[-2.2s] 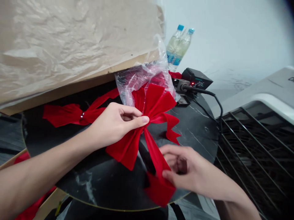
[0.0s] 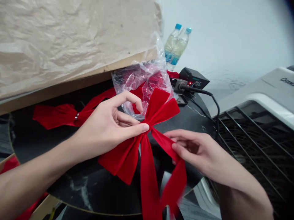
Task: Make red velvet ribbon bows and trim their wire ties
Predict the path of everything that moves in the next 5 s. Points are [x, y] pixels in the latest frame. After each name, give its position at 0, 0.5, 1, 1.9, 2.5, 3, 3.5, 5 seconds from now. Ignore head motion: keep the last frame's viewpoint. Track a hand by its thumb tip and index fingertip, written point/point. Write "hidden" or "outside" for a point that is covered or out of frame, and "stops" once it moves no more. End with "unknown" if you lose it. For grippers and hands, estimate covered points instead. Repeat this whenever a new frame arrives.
red velvet bow: [148, 128] [152, 130] [157, 135] [157, 133] [153, 129] [148, 124] [146, 123] [145, 131]
black soldering iron: [189, 89] [189, 89] [189, 89] [189, 89] [189, 89] [190, 88] [213, 86] [196, 142]
left hand: [143, 129]/[138, 111] [150, 136]/[145, 119] [158, 136]/[163, 134] [158, 133]/[161, 131] [156, 132]/[155, 127] [149, 126]/[149, 121] [148, 127]/[149, 121] [146, 136]/[149, 130]
right hand: [171, 145]/[162, 141] [183, 148]/[178, 149] [160, 135]/[155, 137] [160, 133]/[154, 140] [173, 118]/[169, 129] [181, 91]/[192, 84] [208, 87]/[212, 84] [184, 138]/[191, 135]

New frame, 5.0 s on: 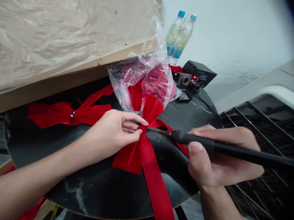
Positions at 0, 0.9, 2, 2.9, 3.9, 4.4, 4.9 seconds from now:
red velvet bow: [144, 129] [143, 129] [144, 128] [143, 127] [142, 128] [144, 126] [141, 123]
black soldering iron: [202, 143] [197, 140] hidden [194, 150] [265, 123] [228, 90] [199, 80]
left hand: [145, 134]/[148, 128] [144, 134]/[147, 127] [145, 131]/[149, 127] [145, 131]/[149, 128] [145, 130]/[144, 127] [145, 127]/[144, 125] [142, 126]/[142, 122]
right hand: [187, 137]/[195, 134] [182, 137]/[189, 133] unknown

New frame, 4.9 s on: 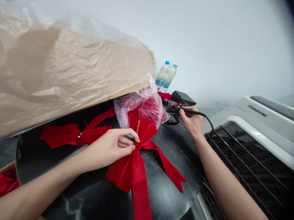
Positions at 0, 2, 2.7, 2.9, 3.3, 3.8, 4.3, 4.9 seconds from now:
red velvet bow: [79, 136] [82, 133] [150, 121] [123, 155] [128, 152] stops
short red velvet strip: hidden hidden hidden hidden hidden hidden [135, 114] [140, 109]
right hand: [180, 110]/[182, 109] [86, 137]/[83, 128] [147, 119]/[148, 117] [130, 144]/[131, 145] [135, 127]/[132, 121] [139, 123]/[136, 125] [138, 116]/[137, 107] [146, 117]/[146, 113]

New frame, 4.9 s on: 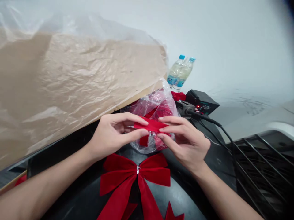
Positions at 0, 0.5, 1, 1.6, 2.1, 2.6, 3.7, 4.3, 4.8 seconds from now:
red velvet bow: [138, 170] [138, 170] [138, 170] [138, 170] [140, 173] hidden [139, 151] [159, 153] [167, 165]
short red velvet strip: [152, 126] [152, 133] [152, 134] [151, 135] [164, 124] [183, 132] [172, 172] [182, 178] [164, 163]
left hand: [148, 133]/[149, 123] [150, 136]/[152, 130] [149, 138]/[154, 130] [148, 137]/[151, 131] [134, 177]/[138, 170] unknown
right hand: [159, 134]/[160, 132] [152, 137]/[150, 129] [153, 137]/[152, 132] [153, 138]/[151, 138] [167, 127]/[167, 127] [184, 135]/[182, 135] [181, 169]/[179, 171] [201, 191]/[200, 188] [167, 175]/[162, 170]

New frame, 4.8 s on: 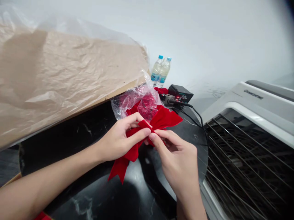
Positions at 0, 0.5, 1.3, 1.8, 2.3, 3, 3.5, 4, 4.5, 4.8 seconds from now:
short red velvet strip: [148, 127] [149, 128] [152, 131] [152, 132] [152, 133] [152, 132] [152, 135] [149, 135] [149, 137] [152, 136]
left hand: [152, 136]/[149, 133] [150, 126]/[142, 127] [152, 132]/[152, 124] [151, 132]/[153, 125] [151, 134]/[152, 127] [153, 130]/[150, 127] [152, 132]/[149, 129] [151, 129]/[147, 129] [151, 135]/[146, 132] [151, 140]/[152, 135]
right hand: [150, 135]/[148, 135] [154, 135]/[153, 136] [156, 139]/[157, 142] [154, 140]/[155, 140] [157, 140]/[155, 141] [156, 138]/[156, 144] [155, 140]/[154, 147] [152, 142]/[152, 148] [153, 143]/[153, 147] [153, 140]/[153, 144]

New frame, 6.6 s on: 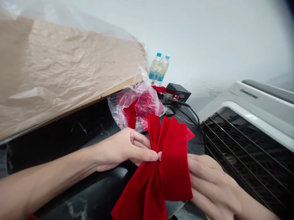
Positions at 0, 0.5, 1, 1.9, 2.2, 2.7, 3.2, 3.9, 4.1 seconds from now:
red velvet bow: [158, 158] [150, 144] [152, 147] [151, 142] [154, 147] [154, 147] [153, 145] [151, 144] [151, 146]
left hand: [163, 160]/[154, 160] [156, 144]/[146, 125] [156, 145]/[146, 131] [154, 141]/[144, 129] [155, 146]/[145, 132] [154, 145]/[150, 133] [157, 143]/[148, 131] [154, 139]/[147, 130] [157, 145]/[146, 131]

